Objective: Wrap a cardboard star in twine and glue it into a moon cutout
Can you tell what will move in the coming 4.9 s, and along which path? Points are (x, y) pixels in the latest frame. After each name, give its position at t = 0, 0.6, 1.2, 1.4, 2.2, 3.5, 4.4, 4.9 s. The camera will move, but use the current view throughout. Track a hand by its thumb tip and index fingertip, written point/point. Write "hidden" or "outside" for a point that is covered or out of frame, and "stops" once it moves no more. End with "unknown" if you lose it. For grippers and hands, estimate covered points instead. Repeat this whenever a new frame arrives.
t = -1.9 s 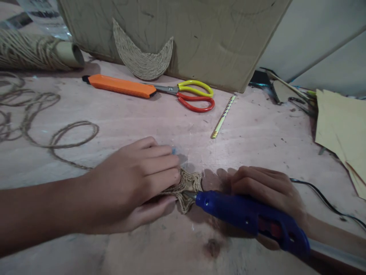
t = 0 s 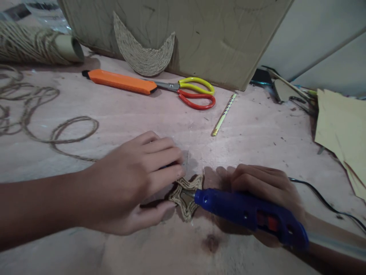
blue hot glue gun: (250, 213) (252, 217) (254, 219) (253, 218) (259, 216) hidden (257, 136) (257, 136)
twine-wrapped cardboard star: (187, 196) (187, 197) (188, 203) (188, 204) (189, 207) (193, 214) (190, 187) (187, 194)
loose jute twine strand: (54, 141) (54, 141) (54, 141) (54, 141) (54, 141) (77, 146) (69, 144) (64, 143)
left hand: (177, 194)/(178, 185) (175, 194)/(178, 186) (177, 182)/(181, 182) (174, 201)/(182, 193) (175, 206)/(177, 197) (184, 190)/(171, 203) (177, 178)/(174, 178) (177, 172)/(173, 185)
right hand: (236, 201)/(237, 203) (253, 234)/(239, 207) (241, 201)/(241, 211) (235, 206)/(244, 212) (234, 213)/(248, 216) unknown

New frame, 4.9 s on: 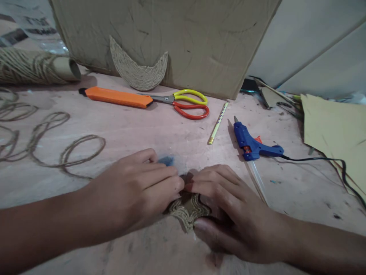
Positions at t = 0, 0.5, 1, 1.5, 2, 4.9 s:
loose jute twine strand: (63, 164) (67, 164) (67, 164) (69, 165) (68, 164) (71, 169)
left hand: (178, 185)/(173, 199) (177, 187)/(163, 209) (179, 189)/(164, 209) (176, 195)/(166, 210) (181, 195)/(165, 211) unknown
right hand: (195, 225)/(186, 199) (194, 224)/(188, 200) (196, 225)/(190, 206) (197, 223)/(191, 206) (197, 217)/(193, 203) (199, 215)/(193, 199)

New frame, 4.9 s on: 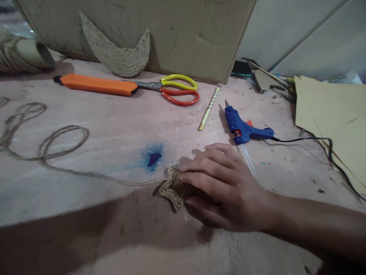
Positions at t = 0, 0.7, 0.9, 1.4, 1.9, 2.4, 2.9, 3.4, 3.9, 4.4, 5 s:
loose jute twine strand: (43, 157) (40, 156) (37, 154) (38, 153) (37, 153) (36, 154) (34, 156) (34, 154) (35, 155) (32, 155) (27, 158)
right hand: (187, 198)/(182, 183) (187, 199)/(183, 182) (187, 198)/(184, 186) (186, 199)/(181, 185) (187, 196)/(177, 185) (187, 198)/(177, 185) (186, 196)/(176, 184) (197, 190)/(192, 177) (201, 184)/(209, 197) (188, 196)/(184, 187) (191, 205)/(187, 188)

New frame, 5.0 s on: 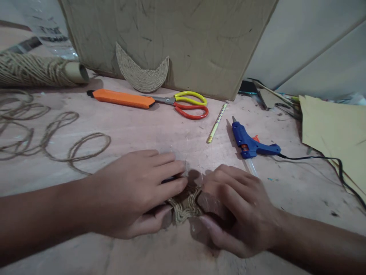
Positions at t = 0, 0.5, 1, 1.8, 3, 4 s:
loose jute twine strand: (70, 160) (80, 160) (82, 160) stops
left hand: (175, 197)/(183, 190) (178, 183)/(173, 189) (181, 183)/(172, 195) (180, 200)/(170, 202) (178, 196)/(182, 190) (184, 209)/(186, 185)
right hand: (201, 215)/(197, 198) (200, 207)/(195, 192) (198, 210)/(191, 197) (199, 211)/(191, 197) (201, 209)/(191, 196) (209, 199)/(199, 197)

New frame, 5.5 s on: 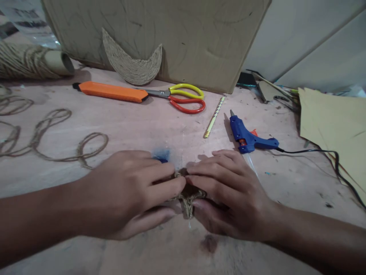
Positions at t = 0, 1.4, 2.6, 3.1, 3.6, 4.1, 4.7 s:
loose jute twine strand: (80, 157) (94, 152) (91, 157) (91, 159) (89, 159) stops
left hand: (176, 201)/(177, 193) (158, 193)/(180, 181) (159, 203)/(177, 190) (168, 195)/(173, 193) (177, 206)/(178, 192) (175, 200)/(179, 192) (161, 198)/(185, 188)
right hand: (194, 198)/(188, 183) (193, 200)/(191, 187) (194, 197)/(186, 185) (197, 200)/(188, 188) (196, 198)/(191, 187) (200, 194)/(194, 184) (212, 190)/(216, 209)

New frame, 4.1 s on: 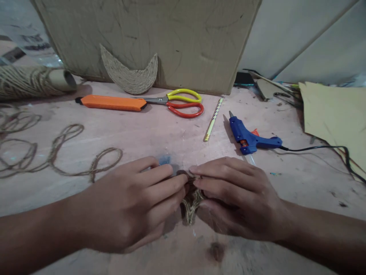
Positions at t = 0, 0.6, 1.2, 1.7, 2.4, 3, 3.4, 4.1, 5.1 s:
blue hot glue gun: (248, 138) (248, 138) (248, 138) (248, 138) (248, 140) (312, 200) (262, 230) (257, 244) (259, 246)
twine-wrapped cardboard star: (192, 199) (192, 198) (190, 198) (189, 198) (189, 197) (191, 210) (191, 210) (190, 209) (186, 220)
left hand: (178, 207)/(183, 199) (164, 206)/(188, 194) (167, 200)/(185, 197) (174, 207)/(181, 201) (181, 206)/(185, 186) (176, 205)/(186, 195) (177, 204)/(182, 196) (177, 207)/(177, 201) (170, 206)/(199, 209)
right hand: (203, 200)/(196, 190) (215, 196)/(221, 215) (208, 210)/(197, 204) (211, 217)/(194, 205) (258, 150)/(245, 138) (269, 200)/(265, 198) (237, 231)/(237, 217) (250, 248)/(239, 224) (243, 225)/(239, 224)

